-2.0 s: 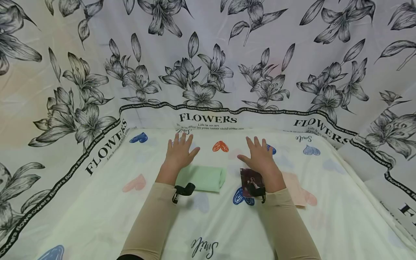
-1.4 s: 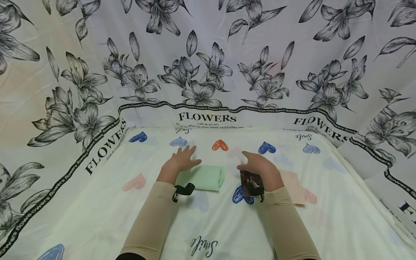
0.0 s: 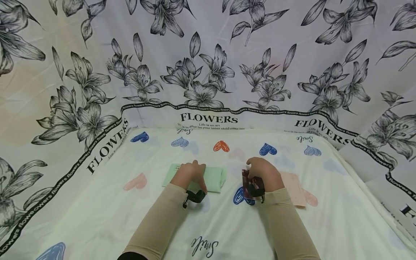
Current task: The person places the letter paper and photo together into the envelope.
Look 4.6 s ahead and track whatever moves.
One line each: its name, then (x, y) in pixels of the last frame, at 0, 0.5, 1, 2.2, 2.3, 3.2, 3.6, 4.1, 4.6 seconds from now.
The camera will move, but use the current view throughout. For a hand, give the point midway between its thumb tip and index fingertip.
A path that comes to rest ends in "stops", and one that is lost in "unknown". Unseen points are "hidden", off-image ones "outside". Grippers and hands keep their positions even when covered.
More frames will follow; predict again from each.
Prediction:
light green envelope: (194, 178) (195, 177) (196, 176) (197, 170) (197, 170) (196, 167) (196, 166) stops
dark glossy photo: (253, 183) (252, 184) (250, 185) (249, 173) (249, 173) (246, 162) (244, 158) (243, 155) (241, 155)
left hand: (201, 180) (202, 180) (201, 178) (201, 172) (201, 172) (198, 167) (199, 165) stops
right hand: (244, 172) (244, 175) (245, 177) (259, 166) (259, 165) (259, 161) (258, 160) (258, 156) (254, 154)

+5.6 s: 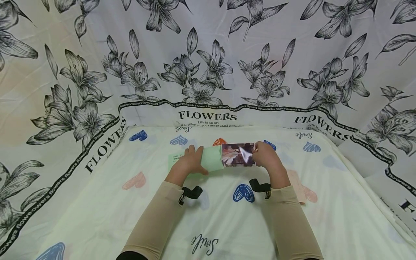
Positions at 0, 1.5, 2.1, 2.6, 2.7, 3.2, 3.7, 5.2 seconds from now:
right hand: (251, 153) (250, 152) (250, 151) (250, 151) (249, 151) (248, 151) (243, 152) (240, 153)

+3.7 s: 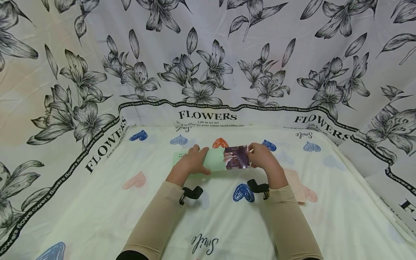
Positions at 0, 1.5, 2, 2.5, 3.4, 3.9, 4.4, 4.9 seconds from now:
right hand: (243, 152) (240, 153) (240, 153) (242, 154) (237, 155) (239, 154) (241, 153) (235, 155)

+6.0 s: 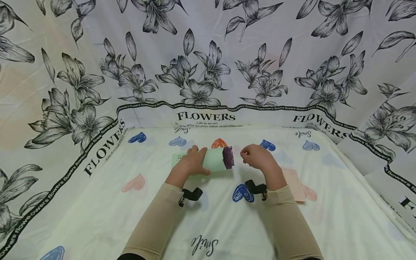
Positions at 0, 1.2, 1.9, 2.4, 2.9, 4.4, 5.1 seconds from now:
right hand: (237, 155) (230, 158) (231, 157) (230, 158) (226, 161) (223, 163) (222, 164)

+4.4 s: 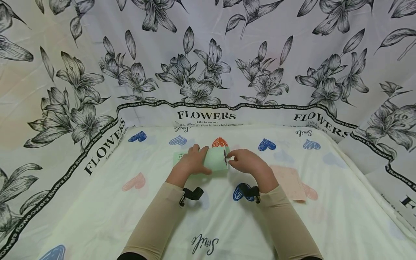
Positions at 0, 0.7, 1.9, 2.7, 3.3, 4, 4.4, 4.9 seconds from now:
right hand: (224, 162) (222, 163) (223, 166) (225, 161) (237, 159) (251, 160) (258, 163) (263, 167)

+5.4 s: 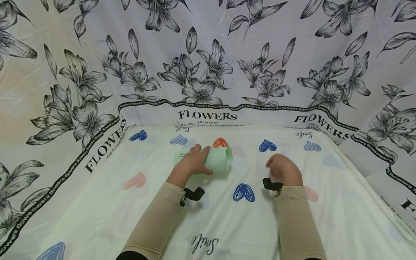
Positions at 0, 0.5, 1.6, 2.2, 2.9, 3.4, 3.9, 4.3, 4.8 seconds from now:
pink letter paper: hidden hidden hidden hidden (260, 168) (261, 160) (257, 156) (262, 158) (260, 149)

